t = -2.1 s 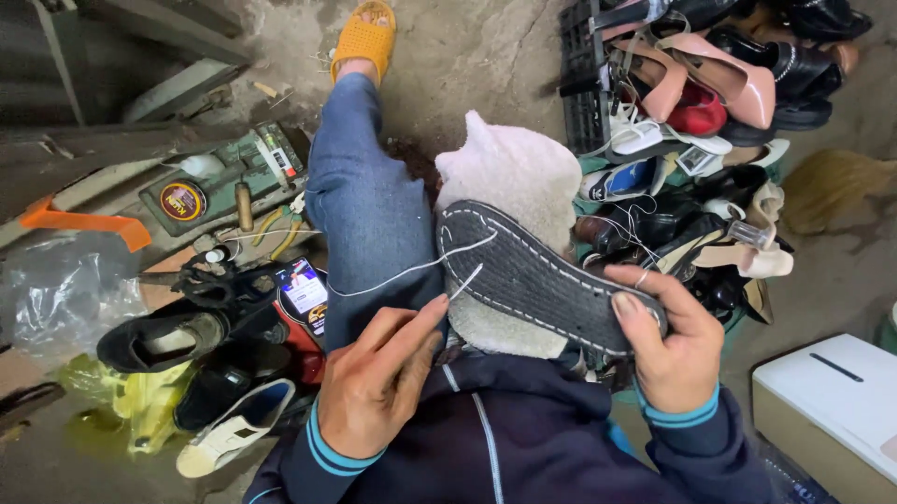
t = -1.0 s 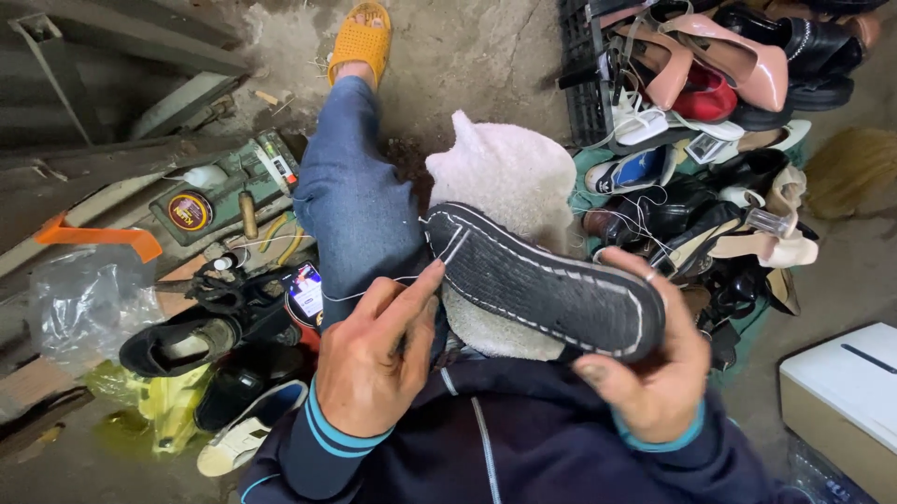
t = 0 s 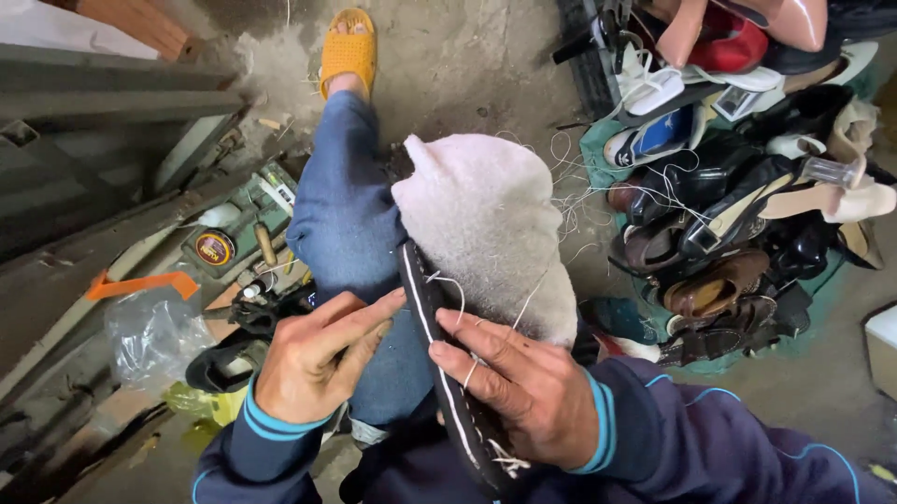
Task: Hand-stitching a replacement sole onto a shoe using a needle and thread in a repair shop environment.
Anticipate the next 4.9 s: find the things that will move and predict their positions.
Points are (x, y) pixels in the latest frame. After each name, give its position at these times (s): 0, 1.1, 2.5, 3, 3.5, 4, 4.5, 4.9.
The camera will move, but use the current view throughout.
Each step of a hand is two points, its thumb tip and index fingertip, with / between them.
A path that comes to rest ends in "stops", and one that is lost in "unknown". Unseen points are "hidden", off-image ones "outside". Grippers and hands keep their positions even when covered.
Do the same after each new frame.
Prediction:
black shoe sole with white stitching: (448, 371) (447, 373) (456, 386) (497, 346) (491, 333) (503, 314) (498, 321) (490, 324)
stitching awl: (398, 304) (404, 313) (414, 350) (430, 334) (402, 379) (204, 442) (441, 327) (435, 353)
white thread: (455, 291) (448, 300) (374, 328) (405, 305) (418, 311) (360, 304) (421, 289) (513, 262)
left hand: (381, 326)/(400, 291) (393, 330)/(407, 309) (420, 366)/(415, 367) (423, 311)/(414, 308) (414, 403)/(405, 401) (212, 430)/(212, 435) (425, 309)/(415, 280) (433, 321)/(432, 295)
right hand: (468, 385)/(439, 348) (467, 316)/(454, 300) outside/(453, 397) (551, 401)/(528, 332) (548, 370)/(525, 311) (575, 329)/(544, 278) (546, 359)/(540, 301) (638, 229)/(608, 263)

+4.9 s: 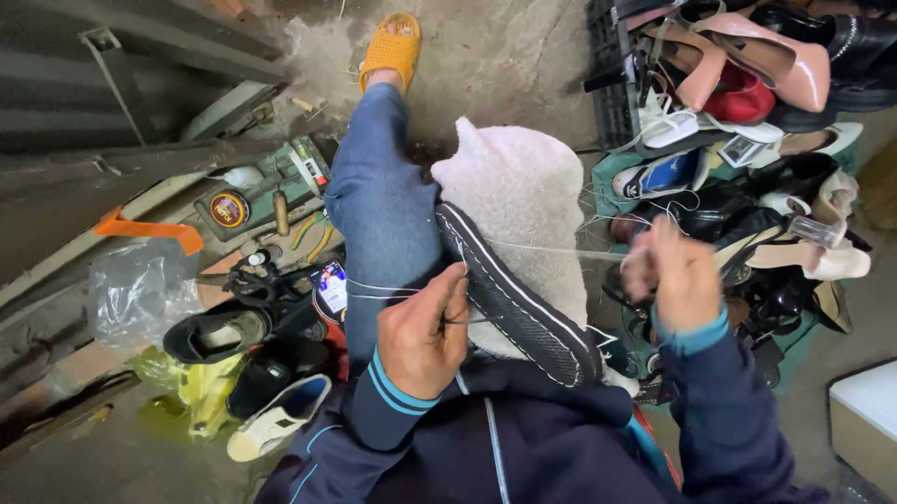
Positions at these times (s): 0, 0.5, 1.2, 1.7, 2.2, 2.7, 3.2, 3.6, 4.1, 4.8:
black shoe sole with white stitching: (514, 301) (507, 305) (561, 272) (565, 274) (538, 320) (478, 330) (476, 333) (484, 336) (477, 330) (478, 328)
stitching awl: (457, 322) (450, 315) (451, 273) (502, 257) (472, 262) (433, 268) (440, 269) (440, 269) (437, 272) (350, 301)
white thread: (540, 249) (539, 251) (489, 254) (434, 262) (556, 259) (520, 272) (477, 254) (498, 283) (469, 265) (404, 285)
left hand: (459, 291)/(463, 266) (459, 287)/(460, 263) (441, 299)/(449, 263) (469, 303)/(493, 262) (432, 291)/(474, 257) (409, 281)/(429, 260) (430, 279)/(434, 264) (431, 280)/(436, 263) (430, 283)/(436, 266) (405, 314)/(348, 308)
right hand: (659, 234)/(623, 268) (558, 384)/(544, 281) (591, 284)/(598, 273) (593, 288)/(604, 277) (530, 338)/(540, 287) (501, 363)/(502, 297) (489, 272)/(498, 240) (542, 299)/(518, 304) (477, 276)/(469, 254) (525, 301)/(504, 295)

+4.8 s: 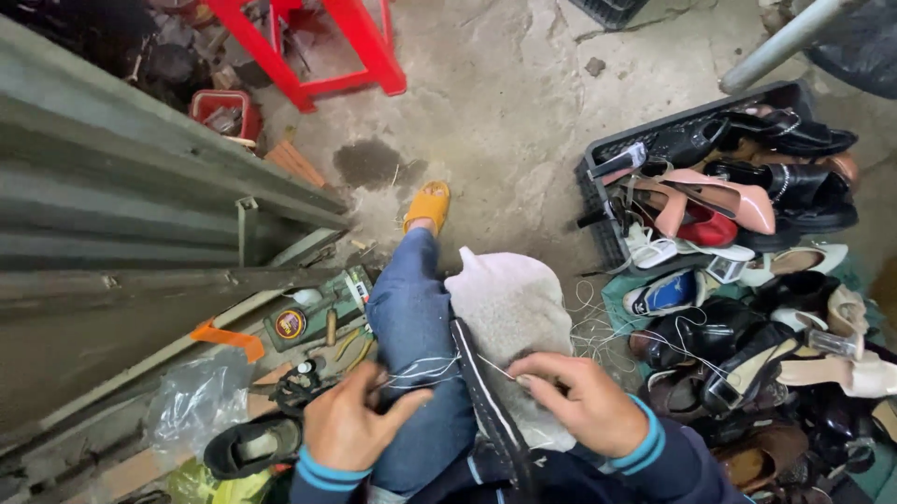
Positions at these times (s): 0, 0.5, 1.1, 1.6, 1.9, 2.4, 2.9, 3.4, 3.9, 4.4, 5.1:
black shoe sole with white stitching: (491, 409) (512, 392) (525, 364) (524, 369) (531, 368) (534, 360) (521, 361) (522, 366) (506, 397) (525, 376) (554, 369)
stitching awl: (383, 385) (430, 361) (417, 398) (462, 392) (479, 370) (299, 447) (280, 424) (389, 417) (367, 465) (427, 368) (496, 343)
white thread: (428, 368) (457, 348) (460, 350) (467, 358) (467, 338) (412, 380) (429, 363) (447, 352) (456, 386) (426, 353) (438, 364)
left hand: (428, 397)/(381, 393) (477, 375)/(433, 354) (455, 388)/(432, 401) (482, 391)/(472, 398) (473, 352)/(467, 337) (316, 456)/(313, 448) (295, 415)/(285, 397) (401, 402)/(406, 384) (388, 444)/(402, 427) (415, 409)/(418, 368) (467, 377)/(483, 342)
right hand: (527, 379)/(510, 376) (534, 489)/(534, 376) (548, 391)/(533, 349) (548, 394)/(534, 353) (556, 393)/(542, 353) (565, 387)/(553, 348) (548, 392)/(543, 344) (545, 402)/(549, 375) (656, 333)/(657, 374) (525, 405)/(532, 363) (589, 401)/(591, 381)

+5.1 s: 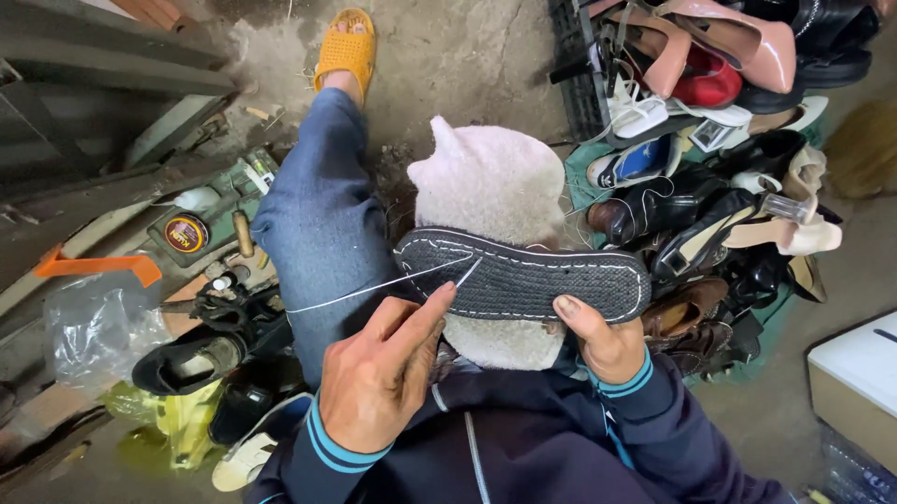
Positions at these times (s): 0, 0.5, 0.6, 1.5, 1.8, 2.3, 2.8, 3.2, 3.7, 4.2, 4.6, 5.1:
black shoe sole with white stitching: (521, 279) (513, 307) (478, 329) (446, 348) (450, 347) (441, 353) (455, 356) (465, 368) (477, 338) (490, 314) (506, 300) (496, 289)
stitching awl: (460, 281) (434, 288) (419, 292) (411, 293) (414, 294) (374, 319) (355, 362) (401, 315) (396, 316) (355, 415) (79, 440) (347, 363)
white thread: (385, 284) (390, 290) (487, 259) (451, 284) (466, 295) (447, 292) (481, 326) (367, 325) (381, 307) (407, 321) (293, 313) (384, 292)
left hand: (425, 327)/(444, 285) (391, 332)/(427, 292) (373, 323)/(413, 292) (408, 302)/(403, 298) (412, 304)/(409, 299) (412, 338)/(343, 347) (377, 355)/(358, 385) (398, 340)/(399, 322) (390, 317)/(370, 347) (391, 399)/(388, 403) (88, 435)/(90, 460) (369, 327)/(341, 289)
right hand: (559, 311)/(563, 293) (520, 346)/(513, 298) (483, 364)/(485, 306) (477, 295)/(473, 290) (496, 315)/(484, 317) (481, 305)/(472, 257) (563, 377)/(543, 388) (464, 465)/(473, 332) (495, 406)/(499, 358) (523, 361)/(536, 353) (545, 327)/(540, 324) (540, 315)/(540, 313)

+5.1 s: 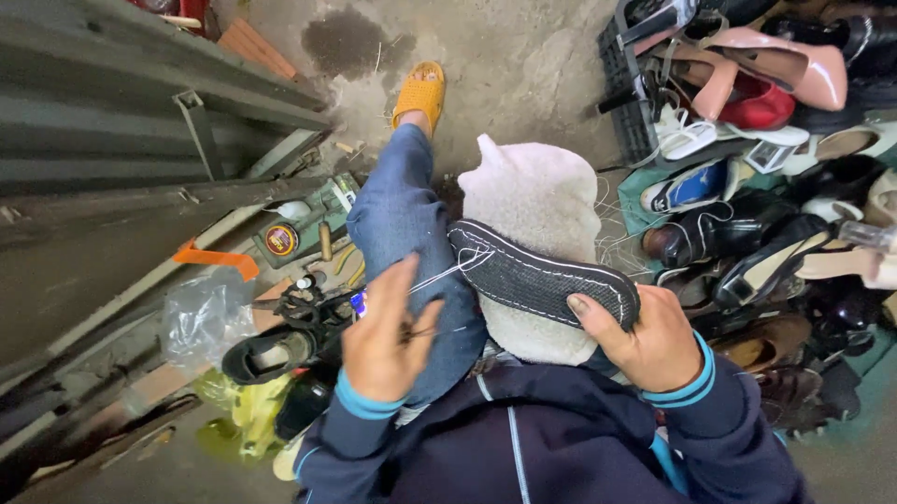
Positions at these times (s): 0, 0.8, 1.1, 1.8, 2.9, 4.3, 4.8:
black shoe sole with white stitching: (541, 280) (530, 302) (533, 296) (550, 274) (555, 275) (495, 359) (514, 495)
stitching awl: (406, 330) (503, 363) (507, 358) (495, 337) (501, 262) (467, 322) (489, 445)
white thread: (442, 273) (578, 270) (496, 272) (504, 263) (465, 257) (457, 299) (542, 445)
left hand: (426, 304)/(407, 265) (494, 336)/(498, 294) (495, 333)/(506, 292) (488, 319)/(497, 277) (464, 303)/(493, 264) (458, 329)/(466, 312) (476, 460)/(485, 444)
right hand: (581, 303)/(583, 305) (766, 294)/(727, 322) (612, 363)/(568, 280) (574, 298)/(580, 290) (574, 296)/(573, 285) (527, 428)/(519, 356) (567, 482)/(572, 428)

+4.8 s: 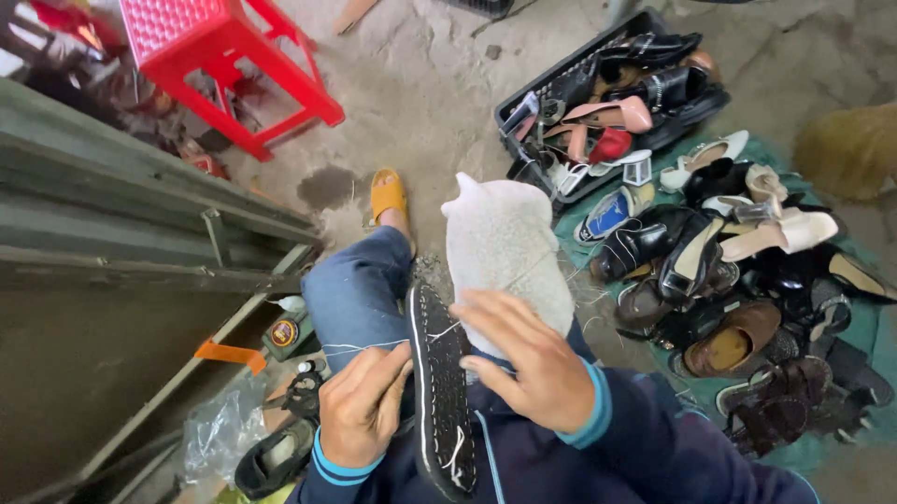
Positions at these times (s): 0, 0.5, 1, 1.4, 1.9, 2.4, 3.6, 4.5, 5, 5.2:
black shoe sole with white stitching: (440, 389) (456, 410) (448, 417) (436, 338) (429, 264) (433, 262) (451, 247) (466, 254) stops
stitching awl: (412, 350) (424, 378) (419, 382) (413, 329) (411, 260) (406, 269) (378, 277) (444, 260) (254, 406) hidden
white thread: (443, 332) (470, 408) (446, 375) (440, 321) (427, 239) (433, 245) (414, 259) (443, 251) (384, 324) hidden
left hand: (405, 365)/(407, 348) (414, 385)/(422, 370) (406, 394)/(416, 377) (405, 338)/(412, 327) (413, 257)/(416, 258) (419, 276)/(406, 275) (388, 273)/(385, 269) (437, 257)/(432, 249) (264, 406)/(253, 417) unknown
right hand: (470, 360)/(461, 314) (518, 428)/(507, 436) (459, 393)/(451, 367) (459, 344)/(441, 305) (434, 250)/(424, 227) (443, 243)/(425, 215) (456, 273)/(457, 245) (482, 269)/(511, 294) (492, 264)/(503, 271) (491, 262)/(502, 268)

